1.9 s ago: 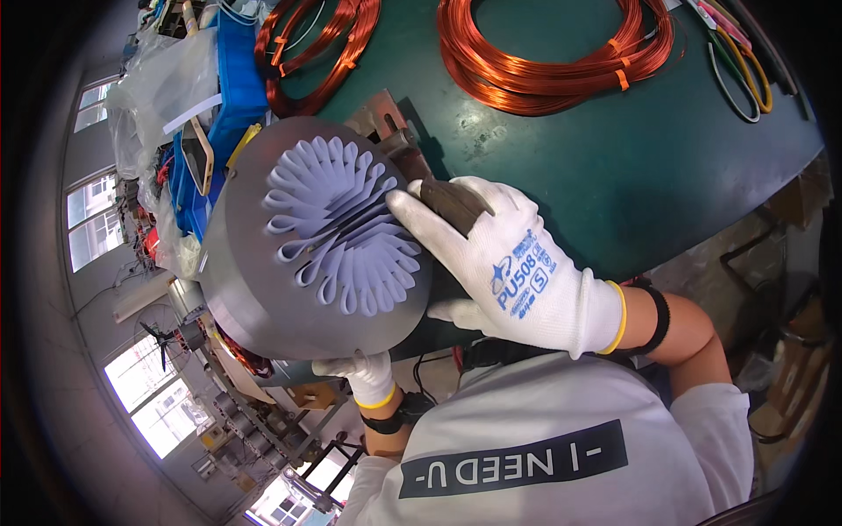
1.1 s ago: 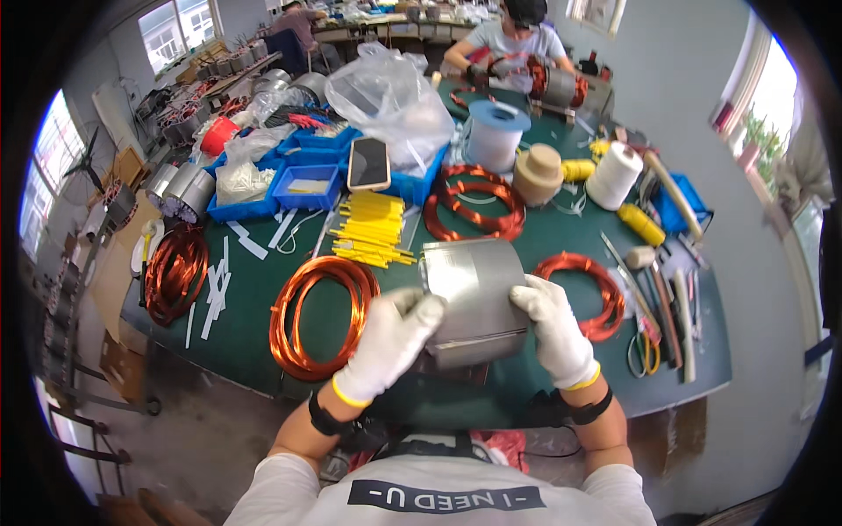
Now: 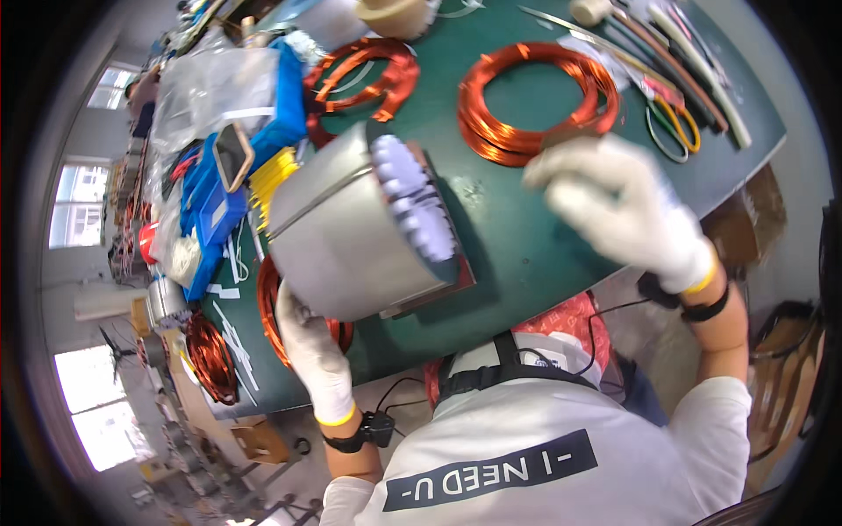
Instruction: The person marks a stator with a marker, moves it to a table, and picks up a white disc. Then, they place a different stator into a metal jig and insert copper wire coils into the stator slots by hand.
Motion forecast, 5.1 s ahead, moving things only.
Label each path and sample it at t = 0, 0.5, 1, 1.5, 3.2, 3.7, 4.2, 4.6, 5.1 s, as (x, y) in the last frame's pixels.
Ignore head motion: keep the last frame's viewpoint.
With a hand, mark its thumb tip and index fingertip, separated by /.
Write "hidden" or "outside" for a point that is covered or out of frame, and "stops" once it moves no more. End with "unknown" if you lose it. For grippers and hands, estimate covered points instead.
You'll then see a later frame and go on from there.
grey steel stator with white slot liners: (358, 224) (350, 235) hidden hidden (353, 233) (346, 238) (344, 238) (322, 253) (328, 251)
left hand: (332, 368)/(295, 275) (297, 329)/(268, 267) unknown
right hand: (561, 198)/(544, 181) (531, 279)/(517, 239) (539, 281)/(524, 242) (534, 273)/(521, 237) (496, 263)/(471, 210) (436, 269)/(425, 198) (458, 277)/(444, 222) (452, 279)/(435, 234) (455, 278)/(437, 223)

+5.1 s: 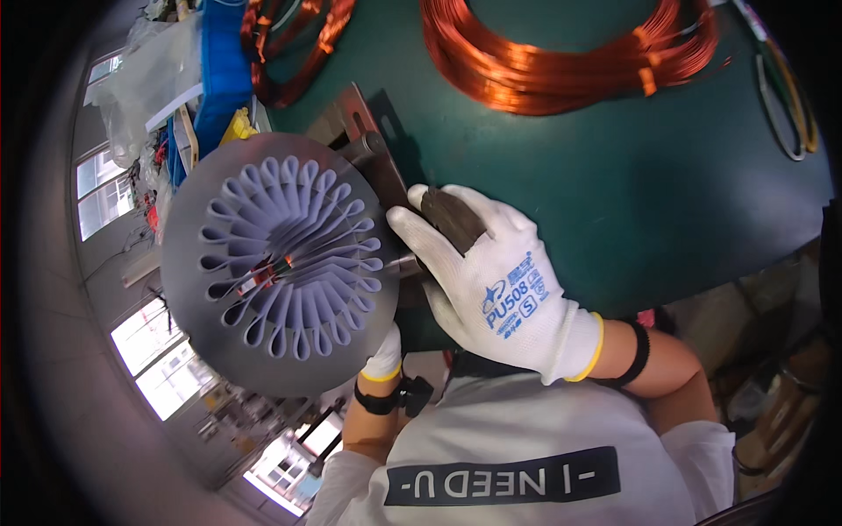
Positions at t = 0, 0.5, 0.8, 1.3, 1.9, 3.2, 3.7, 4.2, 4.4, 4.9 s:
grey steel stator with white slot liners: (280, 266) (309, 214) (313, 212) (269, 285) stops
copper wire coil: (568, 29) (568, 29) outside (643, 306) outside (573, 399) (595, 209) (510, 247) (504, 259) (501, 265)
copper wire coil: (568, 29) (568, 29) outside (647, 299) outside (580, 389) (602, 190) (698, 230) (786, 250) hidden
copper wire coil: (568, 32) (568, 32) (568, 32) (568, 32) (568, 32) (551, 56) outside stops
left hand: (305, 337)/(293, 269) (341, 314)/(331, 247) (352, 311)/(345, 235) (574, 406)/(543, 346) (576, 309)/(576, 245) (496, 468)/(477, 447) (544, 399)/(575, 326) (424, 425)/(498, 290) (389, 394)/(449, 313) (394, 395)/(441, 317)
right hand: (442, 279)/(405, 215) outside outside (746, 271)/(718, 244) outside (686, 119)/(680, 81) unknown

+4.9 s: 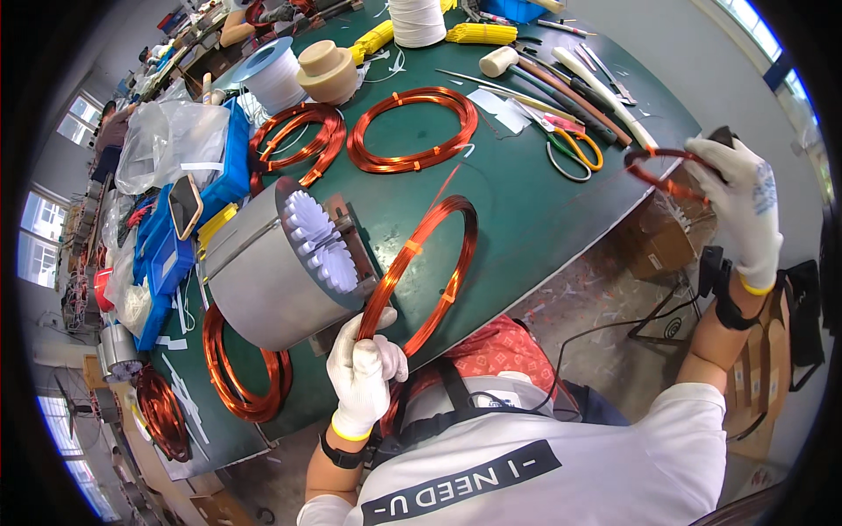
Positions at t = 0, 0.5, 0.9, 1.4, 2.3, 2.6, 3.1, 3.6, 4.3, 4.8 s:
copper wire coil: (418, 279) (427, 277) (431, 266) (435, 279) (434, 226) (454, 213) (439, 209) (437, 215) (431, 244) (429, 252)
copper wire coil: (674, 175) (549, 156) (527, 164) stops
left hand: (364, 347)/(387, 309) (371, 351)/(396, 309) (372, 346)/(396, 304) (399, 329)/(462, 324) (483, 272)/(488, 276) (517, 273)/(506, 245) (514, 288)/(507, 262) (484, 270)/(473, 276) (378, 316)/(425, 343) (372, 323)/(417, 349)
right hand: (697, 168)/(693, 148) (599, 160)/(609, 144) (482, 159)/(457, 147) (493, 172)/(482, 173) unknown

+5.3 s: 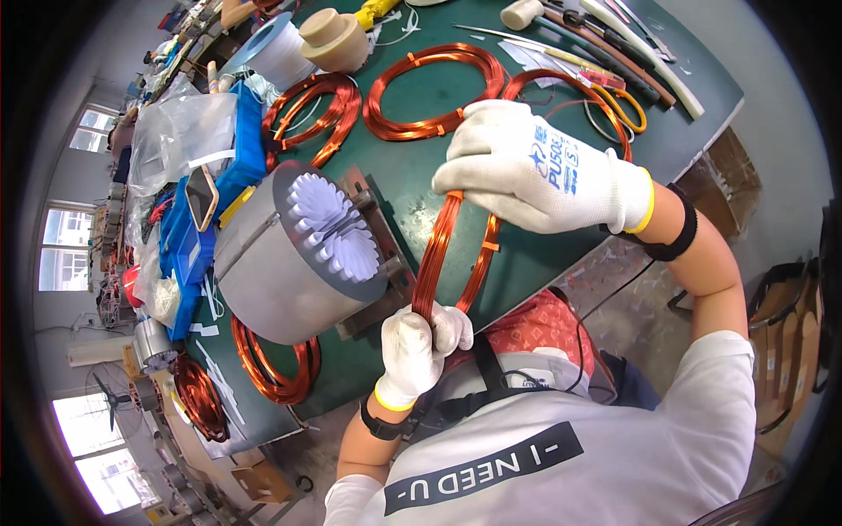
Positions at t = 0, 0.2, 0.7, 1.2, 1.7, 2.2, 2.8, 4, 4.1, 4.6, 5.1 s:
copper wire coil: (458, 243) (459, 274) (458, 275) (466, 266) (474, 257) (469, 252) (462, 245) (461, 238) (466, 238) (461, 243) (459, 243)
left hand: (403, 326)/(441, 352) (420, 342)/(448, 355) (424, 333)/(462, 345) (463, 278)/(442, 272) (448, 312)/(463, 321) (390, 285)/(449, 340) (409, 301)/(427, 317) (379, 292)/(415, 337) (377, 290)/(411, 335) (363, 292)/(394, 336) (366, 296)/(385, 339)
right hand: (477, 205)/(455, 188) (491, 236)/(464, 224) (494, 229)/(465, 227) (482, 235)/(457, 231) (501, 205)/(480, 199) (460, 185)/(447, 169) (442, 190)/(431, 175) (507, 250)/(514, 238) (518, 231)/(521, 224) (666, 96)/(653, 56) (457, 201)/(425, 201)

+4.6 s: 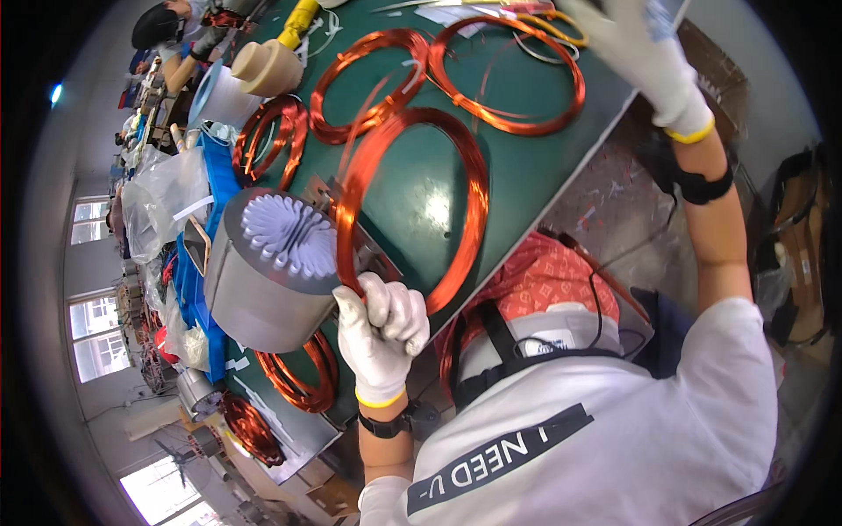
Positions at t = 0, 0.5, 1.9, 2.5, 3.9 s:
copper wire coil: (412, 213) (411, 213) (414, 218) (431, 208) (394, 245)
left hand: (327, 288)/(374, 323) (327, 291)/(364, 327) (334, 292)/(373, 331) (353, 305)/(429, 261) (341, 304)/(408, 327)
right hand: outside (366, 175)/(350, 185) (488, 305)/(488, 295) (433, 115)/(415, 91) (388, 203)/(323, 206)

